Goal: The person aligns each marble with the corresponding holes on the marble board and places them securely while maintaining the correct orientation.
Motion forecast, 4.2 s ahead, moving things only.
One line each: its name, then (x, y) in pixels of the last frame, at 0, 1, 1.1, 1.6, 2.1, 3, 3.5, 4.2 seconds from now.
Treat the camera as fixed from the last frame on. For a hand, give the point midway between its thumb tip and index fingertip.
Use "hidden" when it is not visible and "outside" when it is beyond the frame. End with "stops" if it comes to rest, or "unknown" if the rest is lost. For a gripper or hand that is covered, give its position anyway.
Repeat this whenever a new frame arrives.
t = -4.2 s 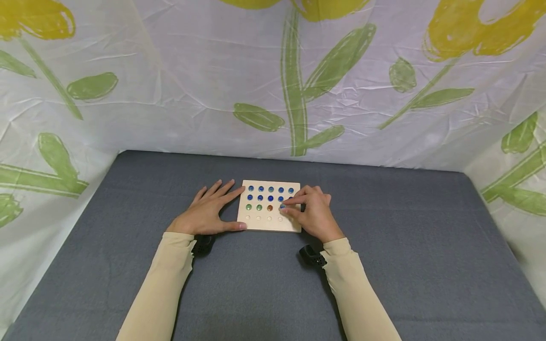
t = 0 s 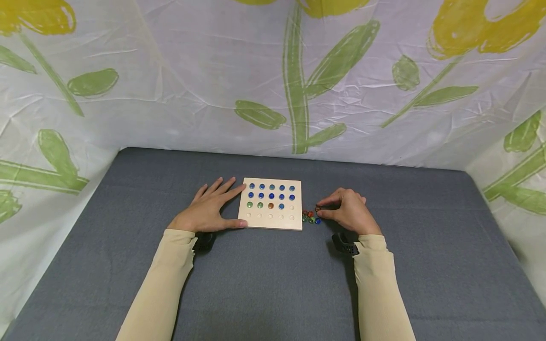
amber glass marble: (317, 208) (308, 200) (304, 200) (297, 201) (292, 205) stops
right hand: (313, 210) (301, 203) (298, 202) (291, 203) (287, 207) (285, 209) (292, 205) (310, 206)

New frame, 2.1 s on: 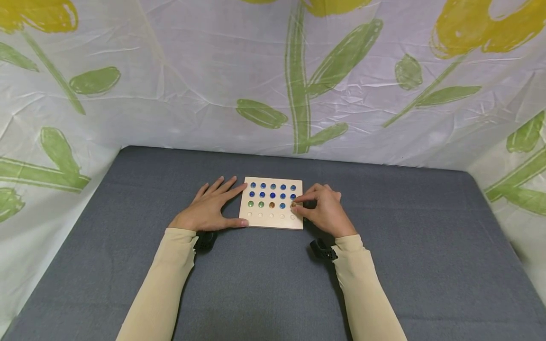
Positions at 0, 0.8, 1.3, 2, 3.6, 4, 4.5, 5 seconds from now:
dark blue glass marble: (319, 220) (319, 220) (319, 220) (319, 220) (322, 216) (324, 213) stops
right hand: (288, 207) (286, 208) (293, 205) (311, 205) (319, 211) stops

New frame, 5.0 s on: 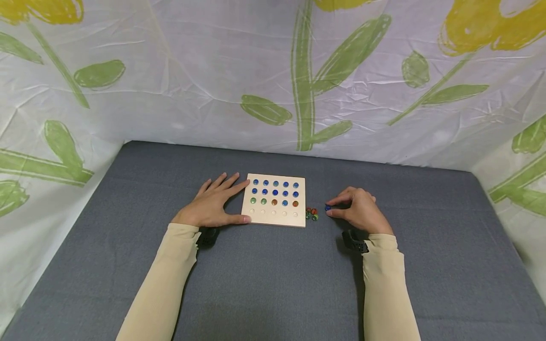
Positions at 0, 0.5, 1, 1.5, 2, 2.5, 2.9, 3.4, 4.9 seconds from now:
dark blue glass marble: (328, 207) (320, 202) (305, 195) (296, 194) (288, 196) (274, 200) (263, 203) (254, 209) (252, 211)
right hand: (322, 209) (315, 203) (299, 198) (291, 197) (282, 198) (268, 203) (257, 205) (247, 209) (268, 197)

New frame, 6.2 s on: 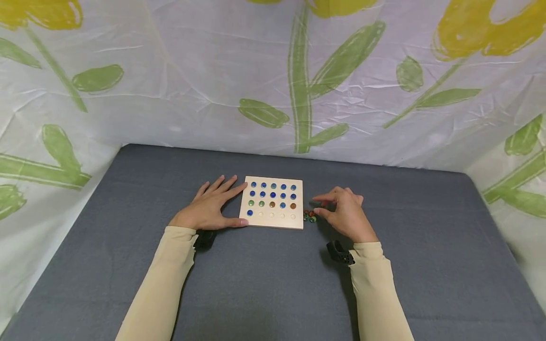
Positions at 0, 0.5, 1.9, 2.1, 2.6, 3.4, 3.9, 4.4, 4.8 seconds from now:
red glass marble: (312, 214) (312, 212) (314, 207) (313, 207) (313, 205) (303, 203) (288, 205) (269, 209) (262, 211)
right hand: (308, 207) (306, 208) (309, 208) (309, 209) (307, 207) (295, 206) (279, 210) (263, 212) (256, 214)

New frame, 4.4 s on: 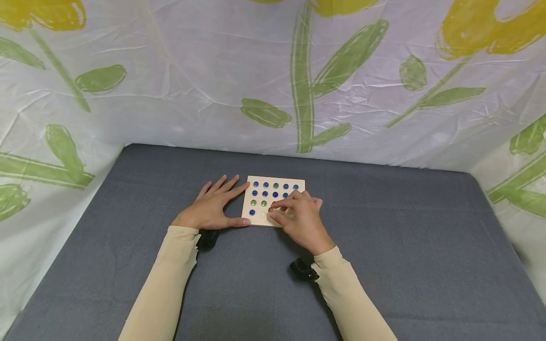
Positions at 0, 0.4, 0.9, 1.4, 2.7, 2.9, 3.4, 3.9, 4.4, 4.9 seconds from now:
right hand: (265, 212) (258, 213) (257, 215) (257, 214) (291, 199) (297, 198) (309, 201) (312, 206) (312, 213) (315, 215)

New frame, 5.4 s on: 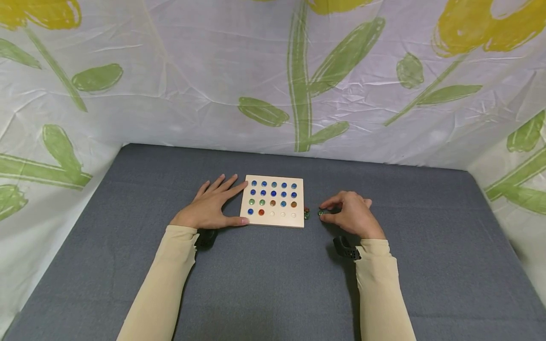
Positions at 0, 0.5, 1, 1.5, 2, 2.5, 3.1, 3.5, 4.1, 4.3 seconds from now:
green glass marble: (321, 213) (320, 213) (313, 207) (302, 204) (289, 205) (279, 209) (274, 213) stops
right hand: (315, 214) (315, 214) (307, 208) (296, 207) (284, 209) (273, 212) (268, 214) stops

